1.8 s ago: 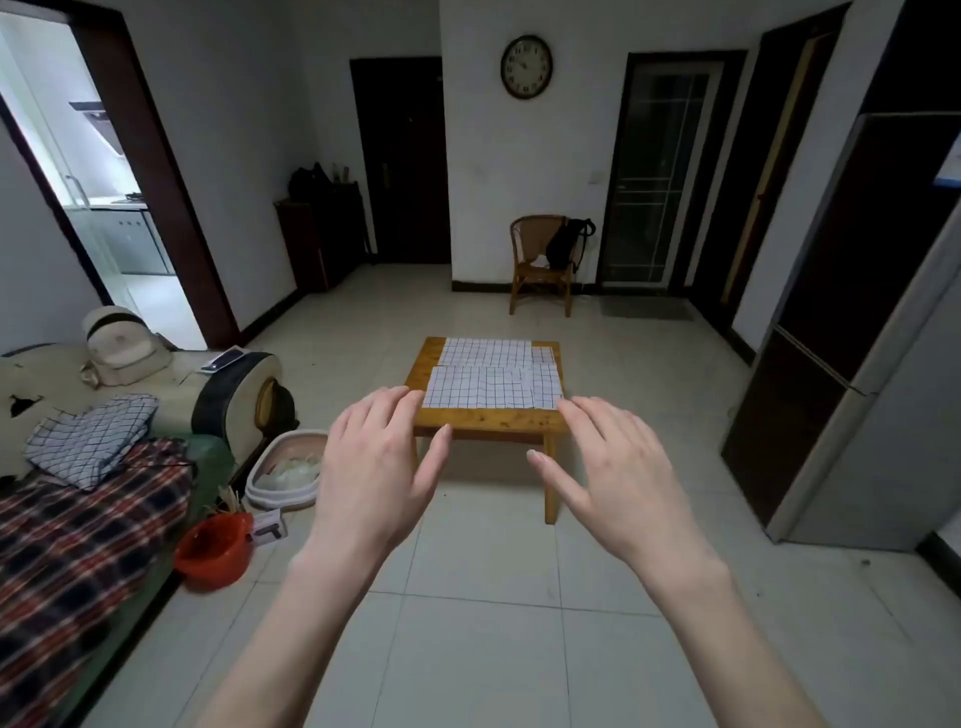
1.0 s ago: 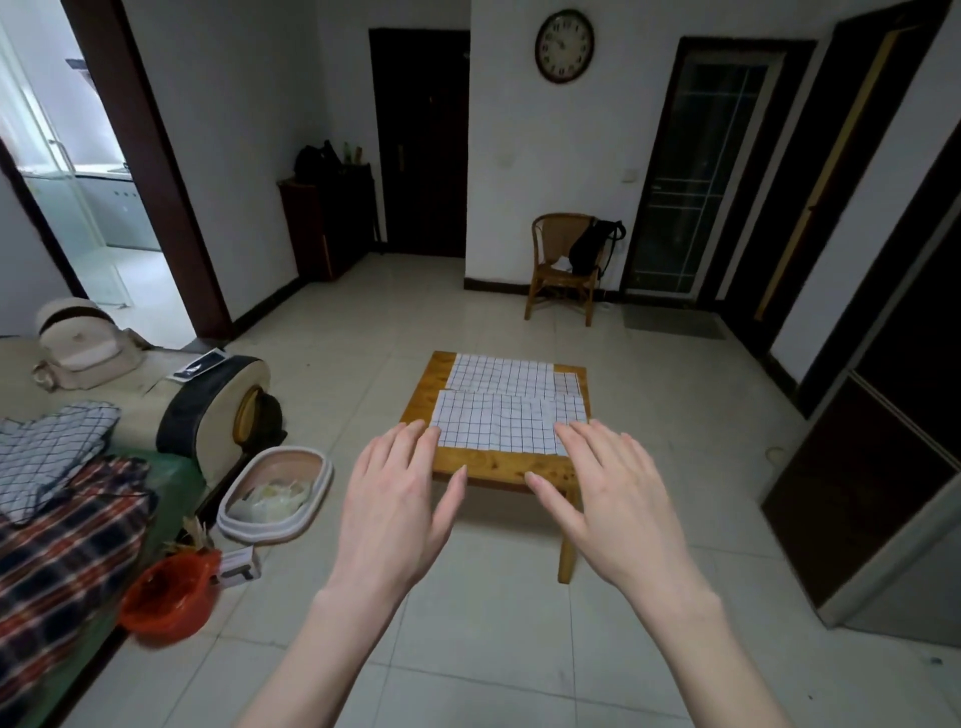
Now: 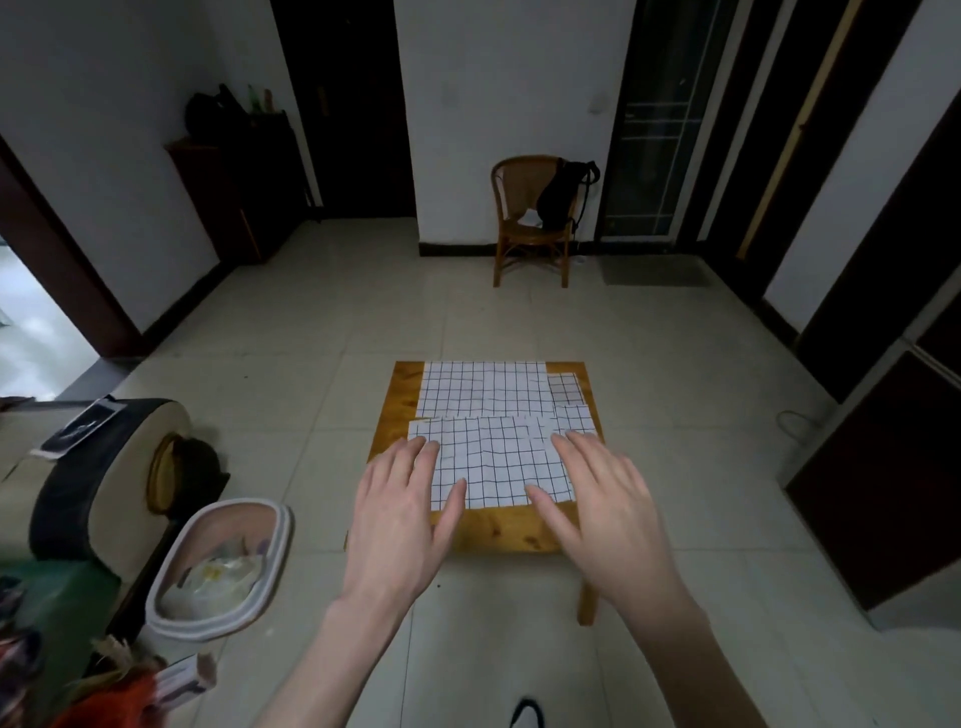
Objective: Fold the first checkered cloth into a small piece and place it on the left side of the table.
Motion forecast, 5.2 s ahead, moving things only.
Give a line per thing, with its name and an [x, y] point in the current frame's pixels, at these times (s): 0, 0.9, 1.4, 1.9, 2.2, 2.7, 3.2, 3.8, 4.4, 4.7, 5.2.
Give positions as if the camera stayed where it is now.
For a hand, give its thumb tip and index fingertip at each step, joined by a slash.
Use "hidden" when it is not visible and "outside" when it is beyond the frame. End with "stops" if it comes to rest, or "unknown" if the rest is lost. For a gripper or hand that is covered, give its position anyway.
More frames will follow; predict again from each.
white checkered cloth: [485, 461] [485, 461] [485, 461] [485, 461] [485, 461] [481, 459] [480, 459] [478, 460] [466, 454] [466, 449] [468, 407]
left hand: [457, 480]/[432, 449] [461, 383]/[445, 376] [463, 411]/[452, 408] [476, 465]/[467, 461] [486, 476]/[477, 470] [485, 471]/[474, 472] [483, 478]/[468, 461] [480, 469]/[476, 475] [463, 452]/[462, 451] [450, 436]/[448, 438] [430, 391]/[431, 391]
right hand: [533, 486]/[557, 444] [506, 386]/[521, 369] [498, 404]/[513, 390] [490, 461]/[497, 452] [493, 480]/[500, 471] [500, 477]/[503, 463] [505, 481]/[511, 467] [500, 470]/[507, 465] [476, 447]/[472, 444] [471, 425]/[472, 427] [491, 377]/[491, 379]

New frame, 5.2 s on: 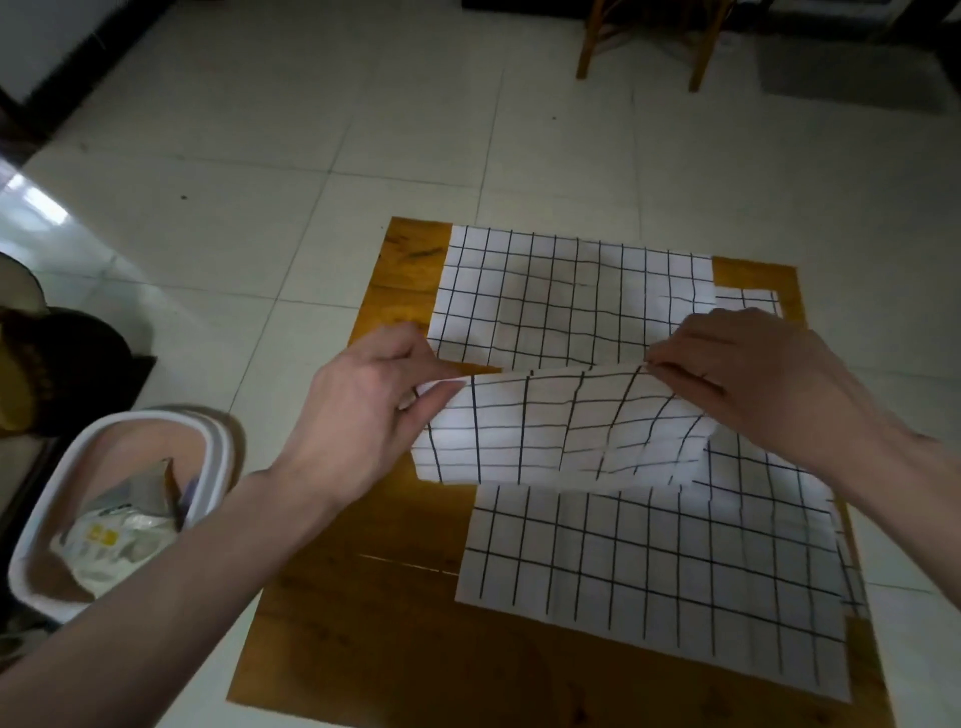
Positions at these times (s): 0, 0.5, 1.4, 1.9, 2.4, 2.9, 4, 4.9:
white checkered cloth: [563, 428] [591, 414] [586, 494] [592, 500] [606, 504] [606, 503] [588, 511] [583, 508]
left hand: [452, 382]/[456, 374] [454, 451]/[471, 432] [456, 587]/[480, 548] [521, 569]/[515, 509] [551, 576]/[545, 518] [550, 563]/[544, 504] [554, 587]/[548, 521] [561, 594]/[564, 536]
right hand: [659, 360]/[650, 354] [694, 506]/[685, 496] [681, 626]/[687, 589] [659, 590]/[695, 551] [607, 576]/[643, 527] [565, 575]/[594, 524] [681, 590]/[730, 564] [670, 558]/[657, 576]

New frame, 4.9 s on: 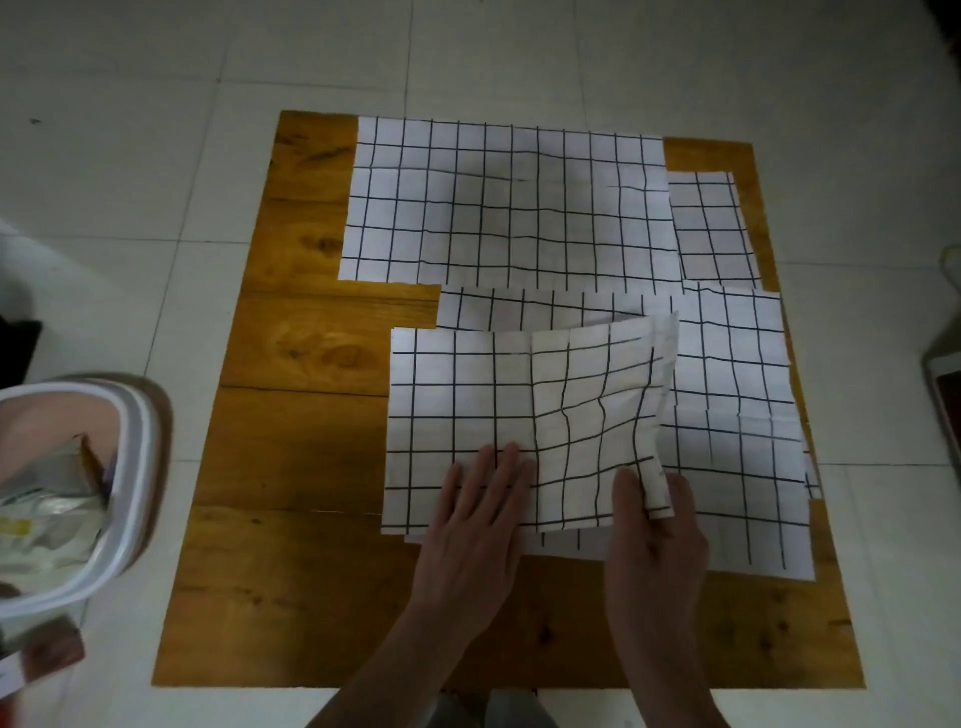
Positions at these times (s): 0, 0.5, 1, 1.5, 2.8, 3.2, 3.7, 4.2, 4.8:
white checkered cloth: [529, 428] [461, 401] [461, 423] [460, 426] [511, 416] stops
left hand: [518, 521]/[517, 461] [437, 515]/[417, 460] [411, 526]/[398, 467] [418, 519]/[404, 471] [482, 540]/[469, 478] [497, 552]/[482, 491] [486, 553]/[460, 487] [488, 555]/[460, 487] [504, 543]/[465, 478]
right hand: [629, 470]/[616, 491] [451, 512]/[453, 448] [416, 529]/[424, 450] [511, 429]/[536, 383] [545, 531]/[533, 506] [479, 560]/[500, 485] [520, 550]/[537, 479] [574, 529]/[603, 468] [581, 475]/[615, 432]

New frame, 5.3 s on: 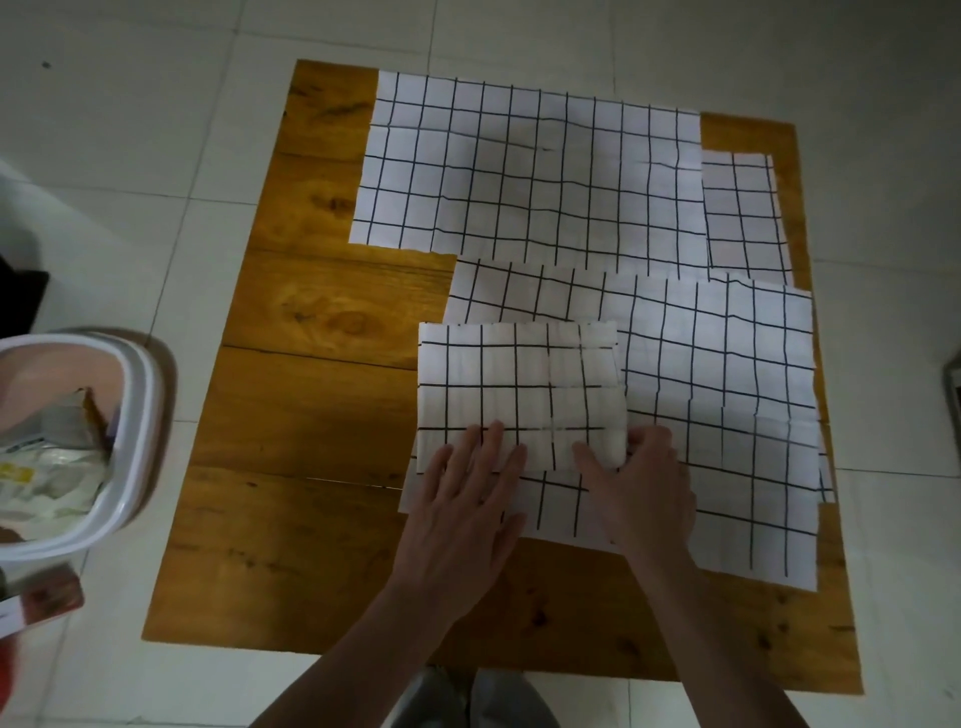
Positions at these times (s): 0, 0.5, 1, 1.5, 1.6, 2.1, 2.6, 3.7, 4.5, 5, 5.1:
white checkered cloth: [520, 393] [520, 392] [489, 394] [461, 389] [461, 389] [462, 393] [473, 405] [504, 426] stops
left hand: [518, 508]/[510, 444] [526, 516]/[506, 439] [476, 515]/[447, 448] [456, 519]/[431, 450] [453, 516]/[431, 449] [442, 513]/[428, 453] [435, 504]/[416, 449] [483, 538]/[474, 480] [473, 536]/[460, 476] [472, 487]/[451, 459] [470, 466]/[428, 449]
right hand: [573, 442]/[621, 439] [584, 434]/[583, 436] [540, 449]/[554, 397] [451, 465]/[452, 421] [446, 465]/[453, 418] [490, 409]/[515, 365] [514, 396]/[513, 395] [485, 541]/[494, 489] [536, 540]/[570, 471] [555, 488]/[568, 469] [556, 473]/[566, 459]

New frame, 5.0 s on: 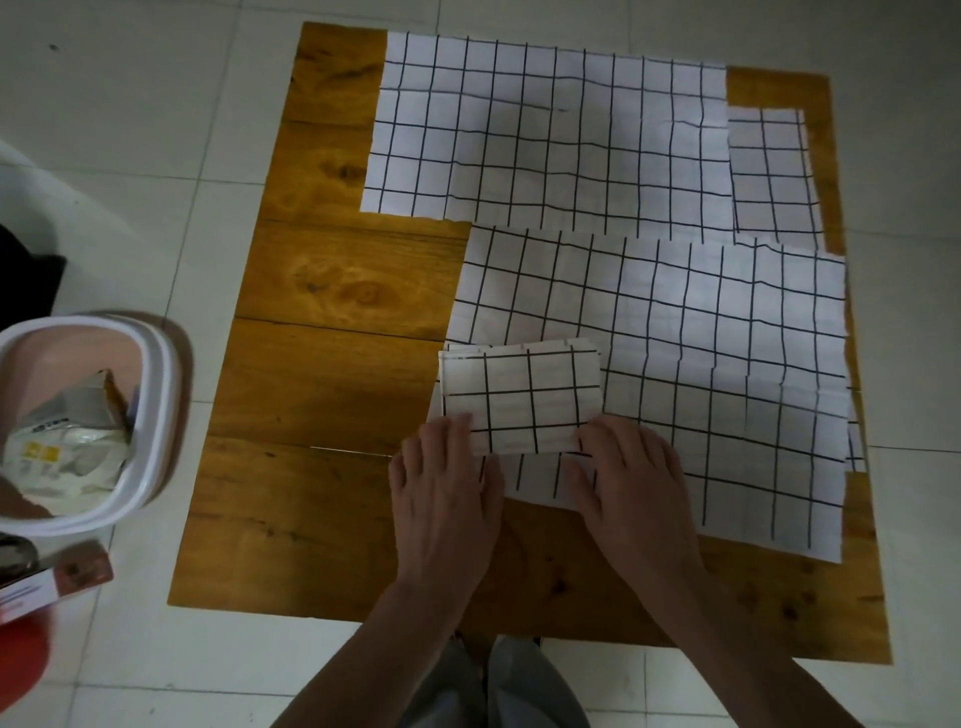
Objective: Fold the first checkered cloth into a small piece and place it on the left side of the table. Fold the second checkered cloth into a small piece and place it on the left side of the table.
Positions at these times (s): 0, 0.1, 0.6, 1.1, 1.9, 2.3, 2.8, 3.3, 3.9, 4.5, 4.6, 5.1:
white checkered cloth: [520, 396] [521, 395] [531, 393] [540, 430] [368, 500] [290, 504] [284, 510] stops
white checkered cloth: [646, 378] [646, 378] [646, 378] [646, 378] [646, 378] [646, 378] [646, 378] [646, 378] [646, 378] [646, 378] [646, 378] [644, 403]
left hand: [489, 456]/[467, 429] [487, 435]/[444, 418] [481, 422]/[461, 401] [496, 408]/[511, 377] [320, 459]/[328, 483] [227, 493]/[229, 493] [221, 504]/[224, 504] [221, 507]/[212, 516] [424, 485]/[419, 456] [611, 487]/[588, 427] [612, 491]/[589, 430] [602, 495]/[571, 437]
right hand: [574, 457]/[587, 439] [575, 442]/[585, 428] [562, 427]/[609, 367] [536, 400]/[548, 320] [415, 471]/[410, 489] [321, 490]/[334, 484] [329, 497]/[336, 488] [335, 499]/[357, 479] [497, 464]/[523, 425] [664, 472]/[665, 416] [663, 480]/[665, 425] [655, 514]/[652, 467]

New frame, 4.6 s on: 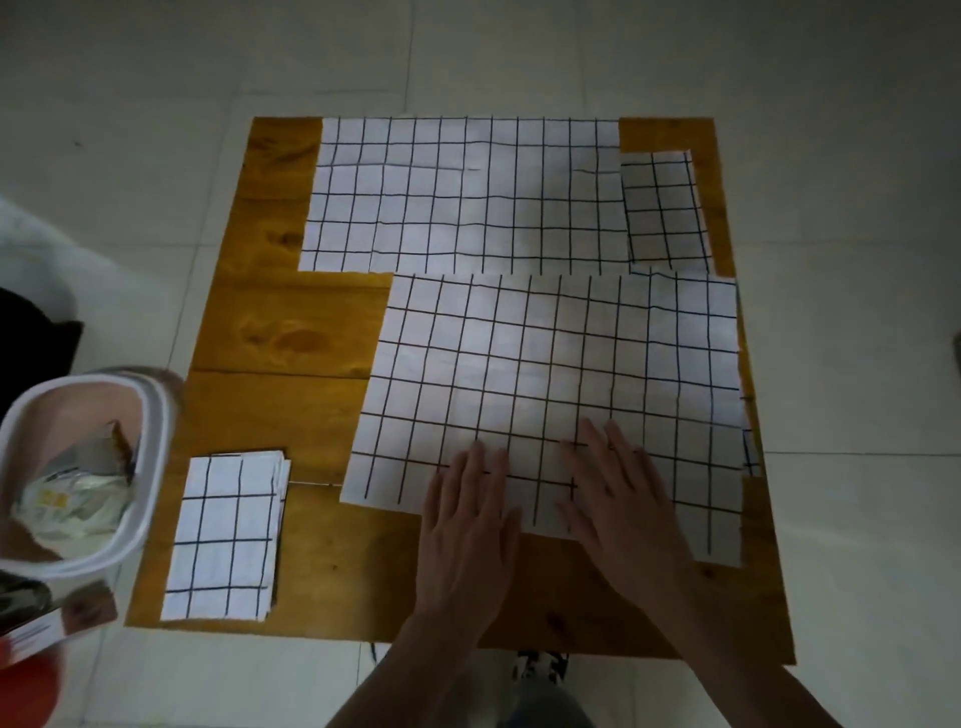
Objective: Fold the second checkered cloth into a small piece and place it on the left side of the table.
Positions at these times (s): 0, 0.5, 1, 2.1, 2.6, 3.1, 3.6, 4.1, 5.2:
white checkered cloth: [553, 401] [552, 423] [549, 459] [539, 492] [529, 495] [516, 440] [536, 290] [521, 402] [516, 446]
left hand: [513, 506]/[494, 452] [506, 510]/[482, 459] [479, 522]/[458, 463] [448, 508]/[457, 468] [452, 487]/[455, 475] [406, 396]/[413, 386] [339, 326]/[376, 278] [359, 524]/[404, 465] [488, 618]/[455, 533]
right hand: [561, 494]/[569, 443] [551, 526]/[559, 482] [501, 598]/[502, 537] [575, 496]/[576, 467] [563, 509]/[568, 488] [618, 407]/[616, 398] [699, 304]/[679, 278] [663, 525]/[639, 479] [450, 628]/[480, 540]

